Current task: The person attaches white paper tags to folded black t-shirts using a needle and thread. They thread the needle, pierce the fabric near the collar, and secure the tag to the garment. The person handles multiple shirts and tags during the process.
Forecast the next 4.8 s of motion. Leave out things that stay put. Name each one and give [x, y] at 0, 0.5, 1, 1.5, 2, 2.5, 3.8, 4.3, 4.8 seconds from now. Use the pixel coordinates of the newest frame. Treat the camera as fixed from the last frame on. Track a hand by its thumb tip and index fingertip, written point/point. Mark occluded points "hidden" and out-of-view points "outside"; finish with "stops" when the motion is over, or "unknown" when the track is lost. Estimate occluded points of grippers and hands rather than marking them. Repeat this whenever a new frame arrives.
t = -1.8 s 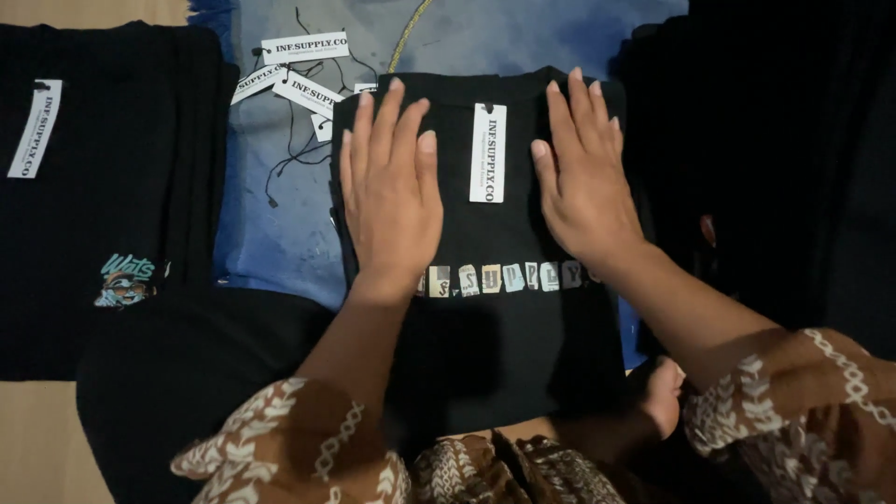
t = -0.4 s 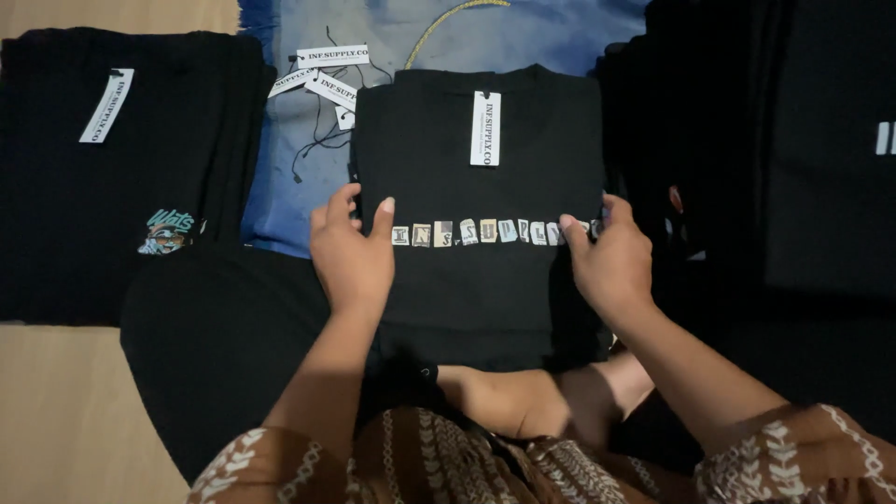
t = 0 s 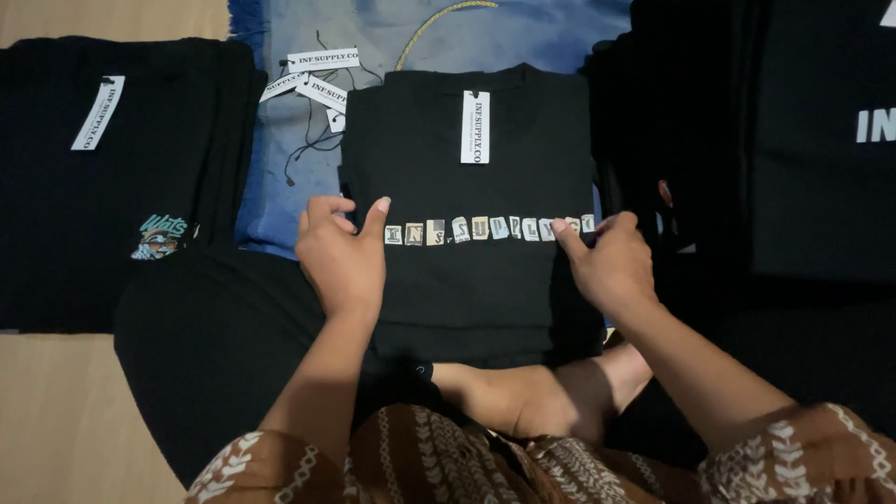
black t-shirt with collage lettering: [470, 217] [474, 220] [480, 235] [480, 232] [483, 230] [479, 230] [460, 214] [432, 230] [175, 208]
left hand: [383, 206]/[349, 210] [389, 212]/[347, 208] [397, 208]/[359, 203] [413, 211]/[362, 202] [410, 213]/[358, 191] [408, 201]/[357, 188] [377, 212]/[367, 178] [338, 191]/[349, 172] [77, 177]/[102, 157]
right hand: [557, 225]/[602, 233] [549, 226]/[609, 251] [571, 260]/[611, 279] [576, 228]/[612, 221] [594, 234]/[612, 226] [592, 234]/[618, 219] [565, 239]/[559, 192] [542, 232]/[536, 180] [342, 202]/[331, 139]

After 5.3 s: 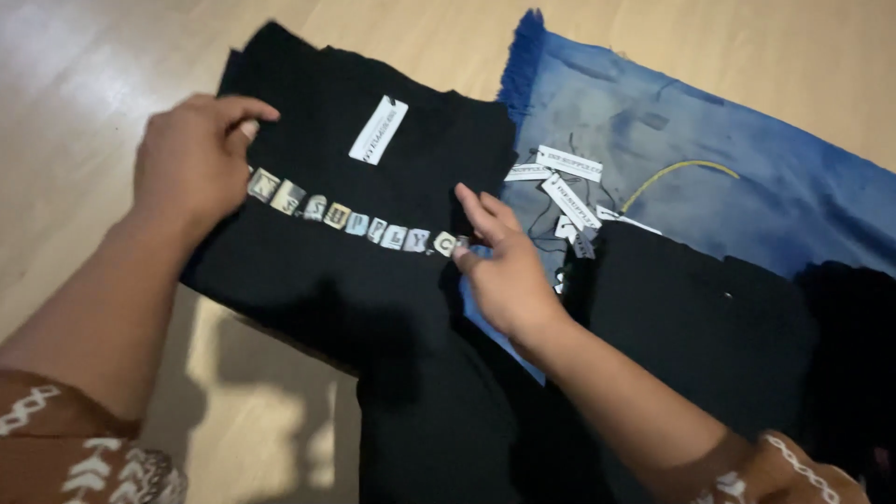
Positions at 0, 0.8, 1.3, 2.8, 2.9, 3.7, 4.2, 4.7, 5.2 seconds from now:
black t-shirt with collage lettering: [350, 203] [333, 194] [356, 180] stops
white paper tag with string: hidden hidden hidden [575, 259] [572, 257] [640, 302] [607, 294] [584, 281] [518, 232]
left hand: [238, 132]/[268, 121] [368, 226]/[296, 170] [538, 280]/[527, 247] [500, 294]/[513, 266] [500, 293]/[513, 265] [650, 323]/[627, 321] [645, 320]/[616, 314] [614, 297]/[592, 290] [529, 245]/[485, 236]
right hand: [463, 260]/[458, 191] [446, 266]/[434, 226] [542, 300]/[531, 257] [569, 310]/[552, 301] [564, 302]/[547, 291] [685, 277]/[647, 290] [652, 349]/[640, 335] [701, 367]/[686, 339] [691, 362]/[675, 336]

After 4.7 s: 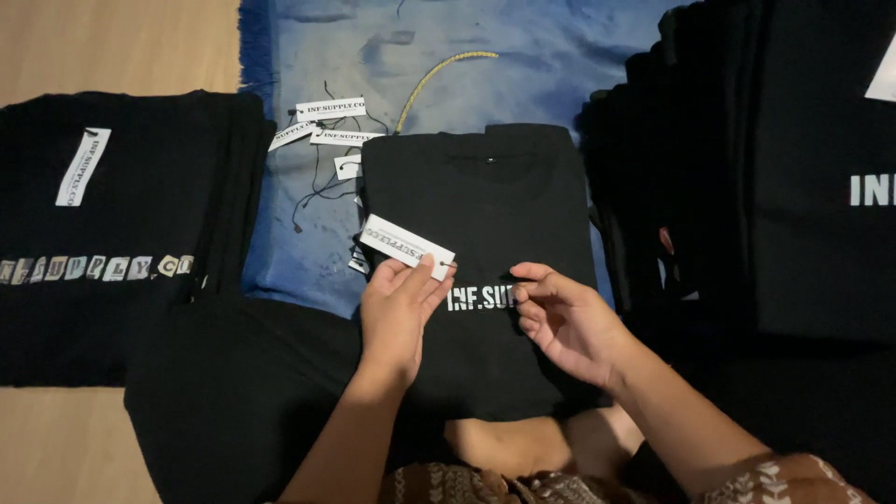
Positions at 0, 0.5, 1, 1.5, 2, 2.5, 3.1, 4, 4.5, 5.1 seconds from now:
white paper tag with string: [407, 248] [319, 226] [353, 238] [344, 234] [332, 269] [319, 255] [418, 275] [476, 296] [473, 306] [461, 294]
left hand: [430, 254]/[422, 253] [336, 234]/[303, 239] [499, 241]/[503, 212] [423, 242]/[433, 223] [319, 270]/[310, 226] [327, 248]/[317, 246] [416, 232]/[414, 232] [490, 251]/[486, 252] [498, 273]/[496, 272] [477, 250]/[481, 247]
right hand: [529, 288]/[515, 266] [513, 289]/[503, 268] [501, 245]/[507, 221] [510, 258]/[510, 245] [507, 261]/[504, 251] [513, 259]/[510, 248] [478, 312]/[483, 287] [523, 222]/[488, 261] [512, 256]/[489, 239] [505, 273]/[494, 274]

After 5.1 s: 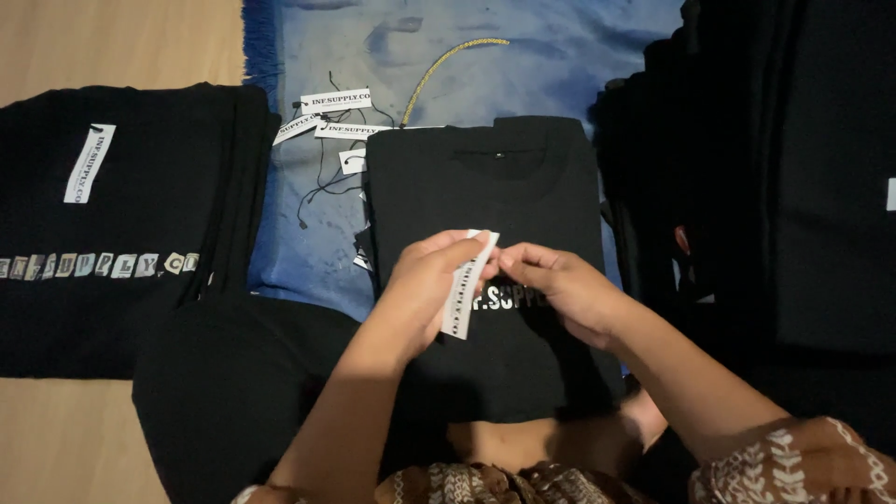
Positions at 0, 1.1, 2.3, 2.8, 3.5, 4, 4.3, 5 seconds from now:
white paper tag with string: [469, 284] [450, 229] [488, 244] [489, 253] [489, 283] [488, 284] [484, 289] [480, 290]
left hand: [484, 238]/[488, 237] [456, 217]/[458, 218] [480, 244]/[493, 244] [481, 248]/[500, 241] [485, 249]/[499, 234] [488, 251]/[500, 229] [484, 256]/[495, 240] [484, 259]/[489, 242]
right hand: [512, 262]/[502, 264] [516, 247]/[501, 235] [502, 241]/[508, 252] [503, 237]/[507, 249] [502, 239]/[505, 250] [502, 235]/[506, 248] [497, 244]/[508, 251] [484, 245]/[497, 250]

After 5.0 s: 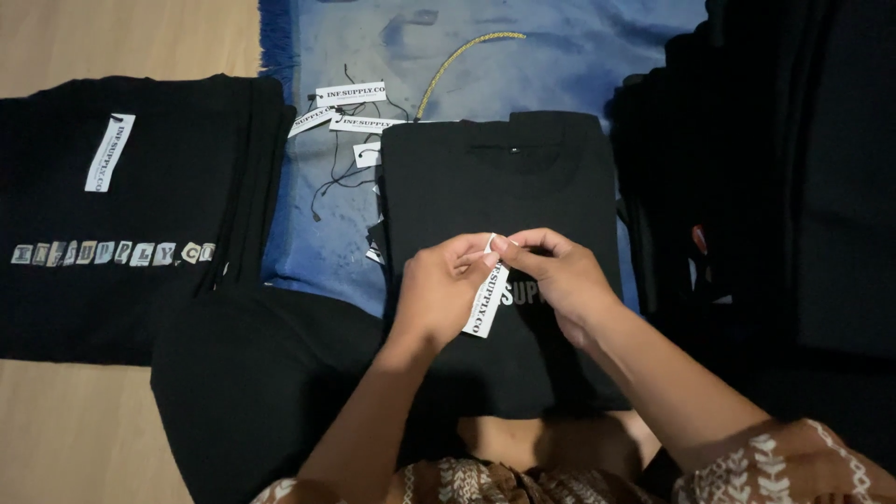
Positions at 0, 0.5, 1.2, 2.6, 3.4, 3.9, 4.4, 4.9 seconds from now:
left hand: [493, 259]/[497, 241] [496, 255]/[499, 246] [489, 248]/[498, 239] [499, 251]/[503, 241] [506, 250]/[502, 238] [498, 244]/[500, 240] [498, 240]/[487, 236] [508, 245]/[499, 246]
right hand: [492, 244]/[506, 249] [501, 240]/[514, 254] [513, 242]/[510, 240] [520, 243]/[513, 243] [515, 247]/[505, 258] [520, 232]/[515, 247] [519, 245]/[510, 238] [520, 248]/[512, 248]

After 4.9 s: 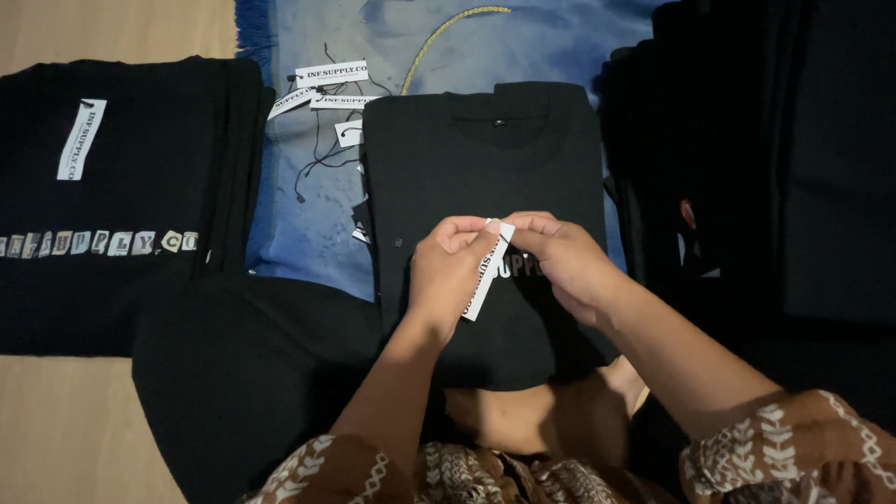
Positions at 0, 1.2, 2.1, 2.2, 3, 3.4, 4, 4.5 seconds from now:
black t-shirt with white lettering: [487, 238] [487, 238] [487, 238] [487, 238] [487, 247] [510, 243] [516, 320] [522, 339]
white paper tag with string: [486, 272] [400, 250] [400, 250] [405, 247] [413, 255] [409, 226] [414, 314] [414, 314]
left hand: [500, 228]/[491, 230] [346, 195]/[325, 190] [367, 218]/[368, 227] [391, 219]/[392, 231] [411, 230]/[411, 234] [405, 208]/[409, 211] [418, 241]/[418, 237] [388, 174]/[385, 190]
right hand: [513, 231]/[505, 232] [532, 212]/[514, 207] [561, 247]/[611, 235] [558, 243]/[615, 233] [552, 238]/[590, 247] [590, 201]/[603, 224] [583, 240]/[614, 247] [559, 253]/[588, 173]

